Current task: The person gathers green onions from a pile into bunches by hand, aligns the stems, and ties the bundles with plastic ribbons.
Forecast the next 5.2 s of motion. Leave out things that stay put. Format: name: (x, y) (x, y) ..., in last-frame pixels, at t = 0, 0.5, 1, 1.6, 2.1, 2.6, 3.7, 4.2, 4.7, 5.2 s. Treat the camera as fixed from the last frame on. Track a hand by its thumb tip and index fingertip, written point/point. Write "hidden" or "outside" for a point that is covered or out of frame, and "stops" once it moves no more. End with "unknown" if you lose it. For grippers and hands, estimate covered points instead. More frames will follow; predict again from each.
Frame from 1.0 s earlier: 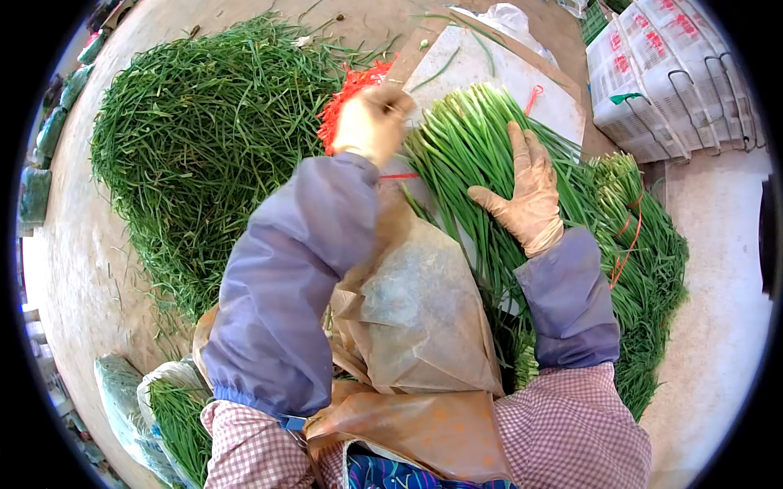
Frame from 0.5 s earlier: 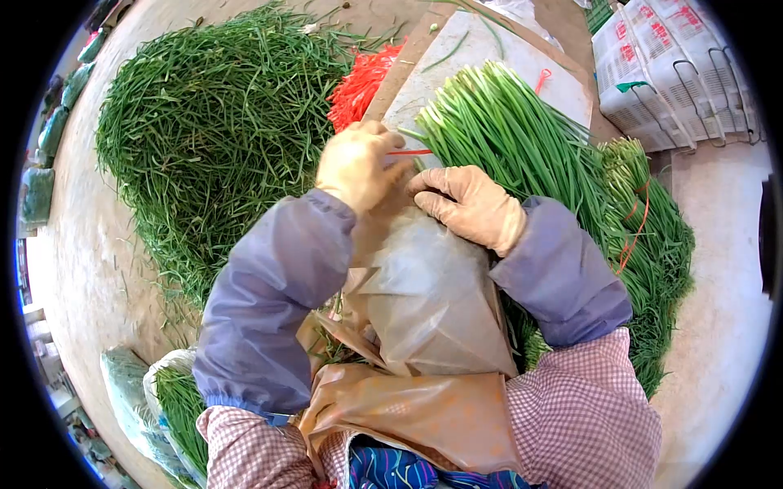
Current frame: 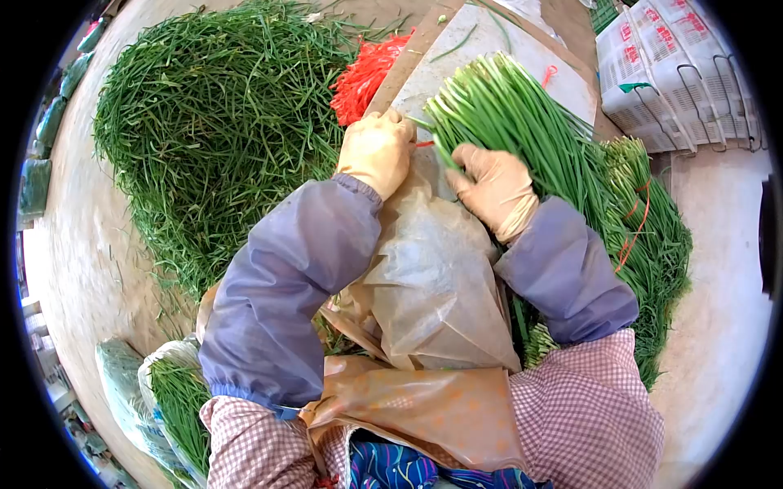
bunch of green onions: (520, 137) (525, 137) (534, 149) (534, 149) (534, 149) (534, 149) (516, 198) (518, 190) (520, 194) (504, 195)
red plastic ribbon: (425, 144) (444, 165) (463, 190) (500, 179) (500, 168) (474, 181) (527, 139) (529, 140) (534, 150) (517, 162)
left hand: (406, 144)/(405, 140) (430, 173)/(424, 169) (457, 156)/(465, 161) (478, 168)/(479, 161) (484, 186)/(483, 180) (460, 199)/(461, 191) (510, 176)/(502, 172) (514, 166)/(502, 166) (516, 168)/(507, 159) (508, 180)/(496, 170)
right hand: (446, 176)/(454, 164) (447, 154)/(446, 124) (462, 194)/(456, 191) (516, 178)/(510, 178) (597, 78)/(589, 76) (551, 93)/(554, 92) (525, 133)/(520, 129) (532, 137)/(525, 131) (537, 150)/(529, 141) (513, 168)/(516, 163)

